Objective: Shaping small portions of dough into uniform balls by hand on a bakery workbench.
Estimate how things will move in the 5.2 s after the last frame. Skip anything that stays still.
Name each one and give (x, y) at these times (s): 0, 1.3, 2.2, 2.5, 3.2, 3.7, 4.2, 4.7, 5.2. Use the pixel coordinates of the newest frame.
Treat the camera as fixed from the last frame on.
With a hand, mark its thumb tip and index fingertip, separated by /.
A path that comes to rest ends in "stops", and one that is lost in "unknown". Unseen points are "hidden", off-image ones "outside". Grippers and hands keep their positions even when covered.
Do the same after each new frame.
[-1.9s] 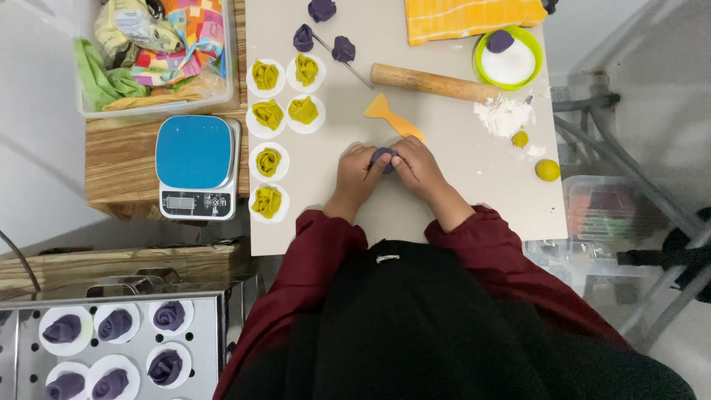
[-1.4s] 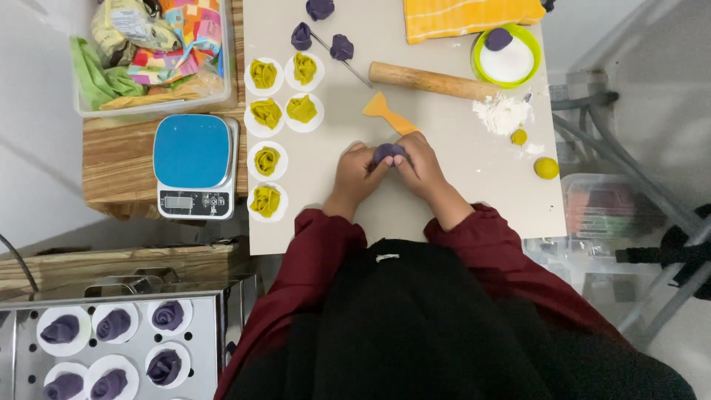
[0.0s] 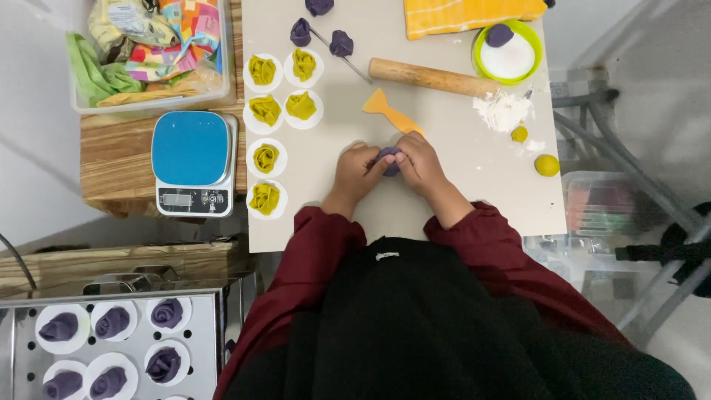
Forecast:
left hand: (395, 155)/(374, 170) (389, 150)/(372, 167) (395, 154)/(378, 166) (385, 145)/(373, 162) (385, 146)/(372, 165) (388, 148)/(374, 163) (390, 151)/(374, 168) (395, 156)/(375, 169) (383, 144)/(369, 165)
right hand: (398, 152)/(397, 163) (390, 155)/(394, 161) (398, 151)/(396, 161) (382, 157)/(391, 159) (395, 151)/(391, 148) (396, 147)/(399, 157) (397, 144)/(393, 153) (399, 151)/(392, 157) (392, 147)/(391, 153)

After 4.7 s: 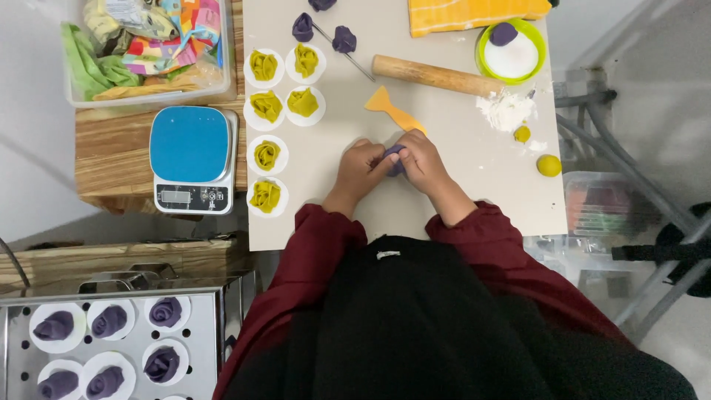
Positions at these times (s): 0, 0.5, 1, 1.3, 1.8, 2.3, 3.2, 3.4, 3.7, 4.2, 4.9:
left hand: (399, 155)/(378, 167) (387, 143)/(372, 164) (389, 144)/(376, 164) (392, 147)/(378, 165) (396, 152)/(387, 162) (394, 150)/(386, 151) (396, 150)/(386, 144) (391, 148)/(375, 148) (394, 152)/(378, 163) (396, 151)/(379, 167) (393, 148)/(375, 167)

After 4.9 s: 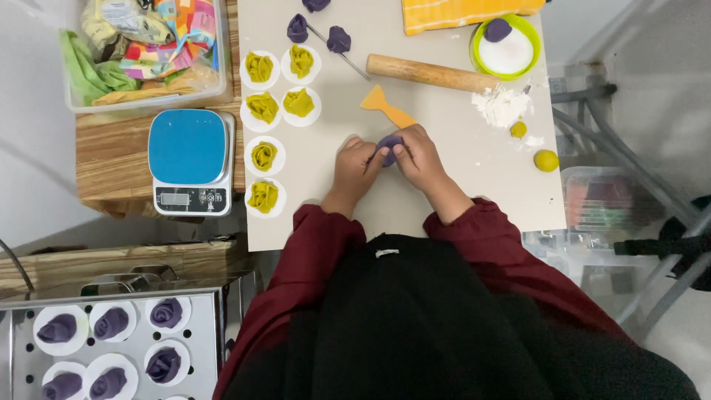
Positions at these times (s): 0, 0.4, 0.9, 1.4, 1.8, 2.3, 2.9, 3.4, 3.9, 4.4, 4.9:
right hand: (396, 145)/(388, 146) (397, 142)/(393, 148) (382, 152)/(387, 149) (386, 148)/(385, 147) (385, 148)/(387, 149) (395, 140)/(392, 145) (396, 139)/(392, 143) (390, 143)/(386, 144) (390, 142)/(388, 148) (385, 150)/(387, 148) (394, 143)/(391, 147)

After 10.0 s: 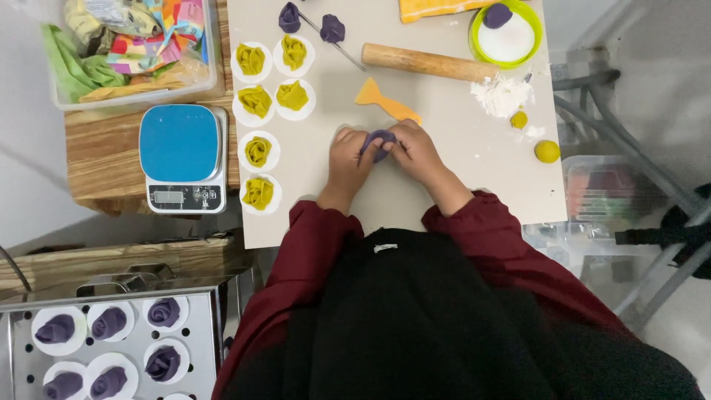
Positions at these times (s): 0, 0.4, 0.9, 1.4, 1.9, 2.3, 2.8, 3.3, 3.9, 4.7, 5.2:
left hand: (380, 136)/(371, 151) (391, 146)/(377, 142) (380, 139)/(377, 139) (387, 143)/(377, 149) (390, 147)/(379, 140) (380, 141)/(372, 141) (387, 144)/(371, 141) (388, 147)/(375, 157) (383, 141)/(368, 156) (390, 149)/(380, 156) (384, 144)/(376, 149)
right hand: (381, 145)/(385, 144) (385, 138)/(386, 138) (381, 141)/(382, 143) (387, 137)/(383, 142) (391, 132)/(390, 136) (386, 135)/(382, 133) (396, 128)/(393, 134) (391, 135)/(389, 131) (387, 137)/(386, 122) (392, 134)/(389, 131) (391, 131)/(382, 123)

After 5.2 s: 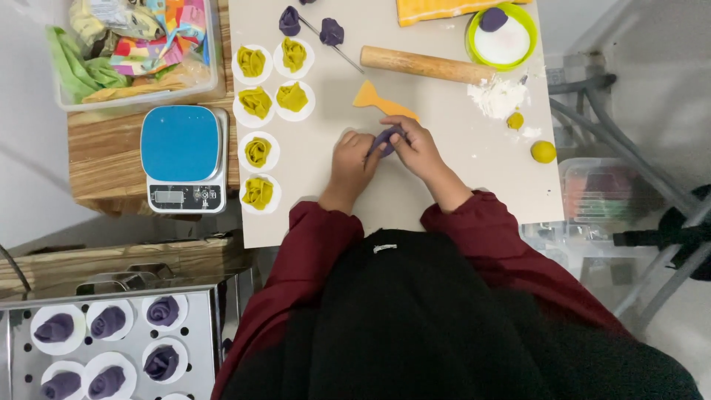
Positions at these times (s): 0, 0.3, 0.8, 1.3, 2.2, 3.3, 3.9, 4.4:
right hand: (391, 131)/(382, 123) (390, 132)/(388, 139) (387, 133)/(386, 134) (393, 128)/(388, 131) (392, 135)/(385, 127) (387, 133)/(383, 136) stops

